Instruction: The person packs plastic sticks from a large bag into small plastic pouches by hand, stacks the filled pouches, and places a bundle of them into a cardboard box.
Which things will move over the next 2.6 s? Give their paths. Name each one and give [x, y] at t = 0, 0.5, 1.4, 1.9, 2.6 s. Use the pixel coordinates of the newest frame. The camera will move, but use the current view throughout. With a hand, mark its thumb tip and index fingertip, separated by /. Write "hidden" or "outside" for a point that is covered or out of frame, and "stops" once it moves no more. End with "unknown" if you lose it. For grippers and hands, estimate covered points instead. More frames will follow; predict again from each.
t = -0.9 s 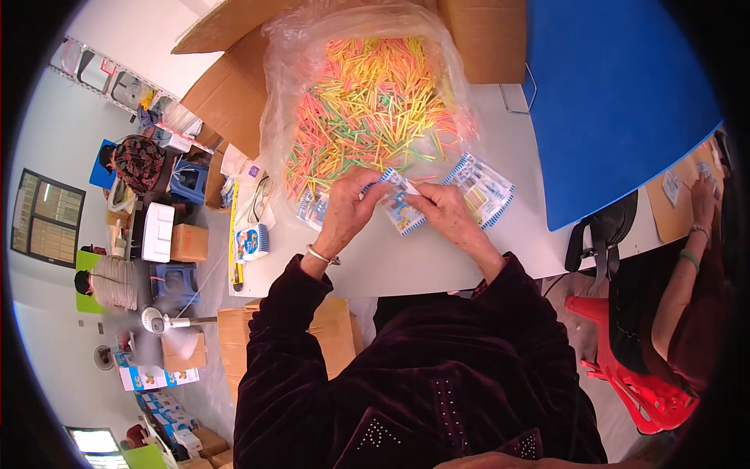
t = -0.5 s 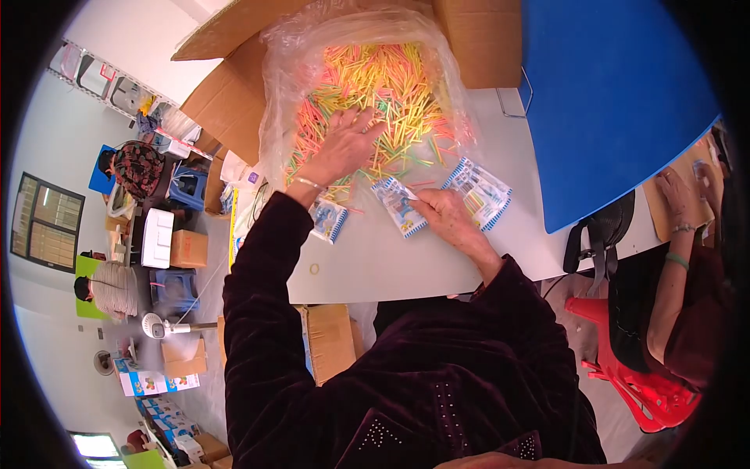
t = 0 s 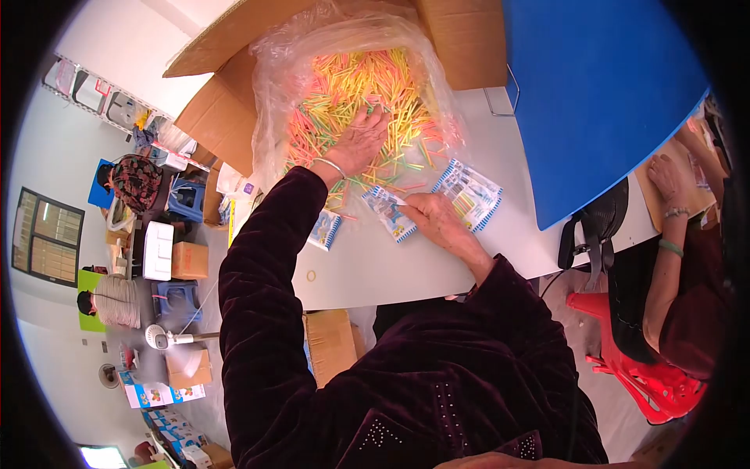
small blue-and-white plastic pouch: [390, 212] [393, 202] [421, 127] [420, 126] [405, 166]
small bunch of colored plastic sticks: hidden hidden [384, 145] [364, 140] [350, 141]
left hand: [373, 147]/[383, 128] [355, 139]/[352, 124] [401, 146]/[404, 138] [364, 129]/[373, 131] [353, 125]/[365, 126]
right hand: [403, 209]/[415, 212] [406, 201]/[408, 202] [420, 138]/[415, 135] [425, 130]/[420, 122] [416, 169]/[411, 170]

